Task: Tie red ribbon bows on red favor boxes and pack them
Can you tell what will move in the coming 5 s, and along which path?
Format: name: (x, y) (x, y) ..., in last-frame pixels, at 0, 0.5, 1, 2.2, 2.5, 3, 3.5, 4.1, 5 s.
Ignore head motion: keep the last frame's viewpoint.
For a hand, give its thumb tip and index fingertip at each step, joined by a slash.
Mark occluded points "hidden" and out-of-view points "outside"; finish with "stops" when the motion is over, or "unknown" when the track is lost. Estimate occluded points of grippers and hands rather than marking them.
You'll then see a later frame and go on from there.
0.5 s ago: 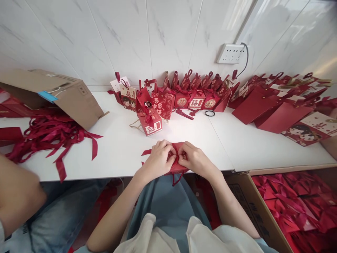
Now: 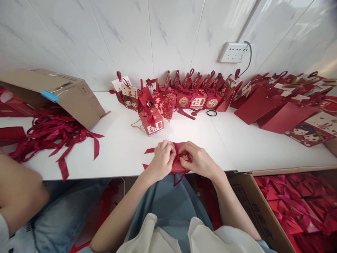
red favor box with gold lettering and cord handle: (178, 162) (179, 162) (178, 162) (176, 162) (177, 162) (176, 163) (178, 168) (178, 175) (172, 175)
red satin ribbon: (178, 155) (178, 155) (178, 153) (181, 144) (184, 149) (188, 149) (190, 152) (181, 100) (186, 101)
left hand: (172, 153)/(174, 156) (174, 155)/(176, 156) (172, 151)/(172, 152) (157, 140)/(153, 137) (137, 136)/(138, 133) (134, 143)/(130, 136) (133, 125)/(138, 128) (176, 101)/(174, 113) (187, 98)/(174, 101)
right hand: (183, 157)/(180, 157) (182, 155)/(180, 156) (183, 159)/(182, 158) (207, 138)/(202, 144) (229, 136)/(228, 142) (242, 140)/(243, 137) (260, 123)/(250, 122) (185, 109)/(184, 118) (188, 111)/(186, 113)

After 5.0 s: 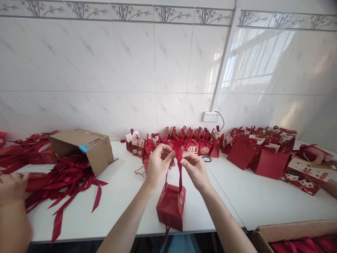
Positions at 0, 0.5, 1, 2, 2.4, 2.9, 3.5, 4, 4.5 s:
red favor box with gold lettering and cord handle: (172, 207) (172, 206) (171, 204) (173, 202) (174, 201) (175, 205) (177, 207) (177, 212) (175, 208)
red satin ribbon: (178, 153) (178, 156) (177, 161) (179, 164) (176, 180) (177, 196) (176, 201) (177, 206) (175, 200)
left hand: (178, 152)/(172, 153) (178, 153)/(179, 158) (178, 157)/(179, 160) (168, 160)/(170, 160) (150, 169)/(147, 171) (149, 187)/(148, 177) (167, 204)/(159, 211) (164, 205)/(154, 212) (162, 200)/(163, 197)
right hand: (179, 160)/(179, 160) (180, 155)/(182, 156) (181, 168)/(181, 171) (187, 159)/(192, 153) (214, 178)/(222, 178) (215, 215)/(218, 207) (187, 204)/(193, 210) (189, 206)/(196, 211) (183, 196)/(180, 199)

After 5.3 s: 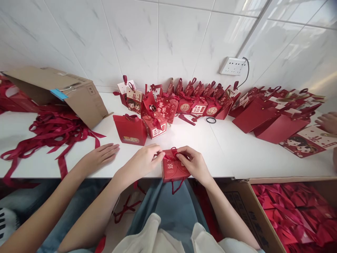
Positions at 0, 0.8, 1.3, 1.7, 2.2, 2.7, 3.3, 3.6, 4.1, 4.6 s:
red satin ribbon: (173, 155) (172, 155) (174, 155) (173, 156) (173, 158) (175, 153) (175, 158) (176, 160) (179, 163) (180, 162)
left hand: (163, 152)/(162, 160) (169, 158)/(169, 161) (179, 148)/(181, 149) (174, 150)/(172, 152) (172, 162)/(174, 163) (173, 155)/(175, 162) (171, 152)/(172, 163) (165, 156)/(166, 164) (165, 165)/(165, 170) (169, 166)/(169, 172)
right hand: (177, 154)/(175, 153) (177, 155)/(173, 151) (176, 157)/(175, 156) (175, 157)/(182, 157) (176, 158)/(179, 159) (181, 157)/(180, 157) (184, 161)/(176, 162) (187, 164)/(182, 163) (195, 167)/(189, 167) (188, 161)/(195, 177)

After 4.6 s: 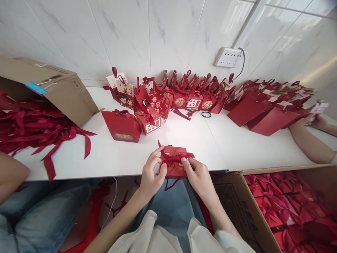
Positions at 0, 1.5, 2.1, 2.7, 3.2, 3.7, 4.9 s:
red satin ribbon: (174, 158) (172, 154) (168, 154) (171, 150) (176, 152) (175, 151) (171, 152)
left hand: (163, 163)/(163, 169) (156, 156)/(157, 165) (161, 158)/(159, 156) (162, 160)/(173, 153) (163, 159)/(174, 153) (163, 159)/(176, 151) (163, 153)/(157, 162)
right hand: (182, 158)/(189, 173) (185, 158)/(187, 166) (165, 144)/(167, 147) (163, 143)/(166, 143) (187, 144)/(188, 155) (175, 136)/(177, 138) (180, 156)/(187, 167)

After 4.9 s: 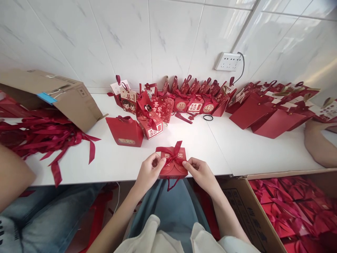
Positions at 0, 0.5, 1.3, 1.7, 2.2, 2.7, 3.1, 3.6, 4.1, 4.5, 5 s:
red favor box with gold lettering and cord handle: (172, 162) (174, 163) (175, 161) (178, 167) (177, 169) (175, 177) (175, 176) (177, 172) (177, 171) (175, 171) (174, 172)
red satin ribbon: (173, 157) (174, 158) (175, 156) (179, 160) (180, 162) (174, 172) (175, 168) (178, 163) (176, 166) (174, 164) (173, 164)
left hand: (165, 158)/(159, 167) (163, 157)/(157, 165) (161, 154)/(159, 158) (157, 156)/(157, 155) (167, 159)/(165, 162) (168, 190)/(168, 190) (163, 163)/(160, 165) (175, 161)/(172, 162) (175, 160)/(172, 163) (164, 157)/(159, 162) (161, 159)/(157, 170)
right hand: (182, 161)/(189, 171) (188, 159)/(192, 166) (192, 156)/(190, 153) (198, 168)/(197, 151) (177, 178)/(192, 150) (183, 184)/(178, 152) (202, 163)/(191, 163) (184, 161)/(187, 166) (190, 169)/(197, 178) (183, 150)/(187, 156) (181, 152)/(184, 157)

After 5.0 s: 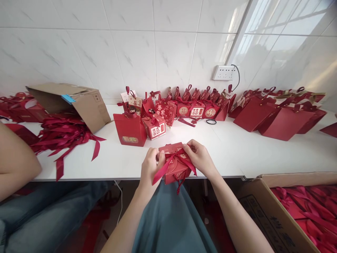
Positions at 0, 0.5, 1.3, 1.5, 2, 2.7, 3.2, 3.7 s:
red favor box with gold lettering and cord handle: (175, 163) (173, 161) (176, 162) (178, 161) (197, 164) outside hidden outside
red satin ribbon: (174, 155) (163, 162) (175, 155) (176, 153) (200, 167) hidden hidden outside
left hand: (163, 151)/(158, 162) (166, 150)/(158, 159) (166, 148)/(160, 159) (169, 152)/(166, 155) (196, 184)/(199, 188) (191, 168)/(209, 160) stops
right hand: (182, 144)/(186, 151) (173, 172)/(162, 160) (203, 167)/(202, 150) (184, 179)/(190, 140) (197, 175)/(224, 152) outside unknown

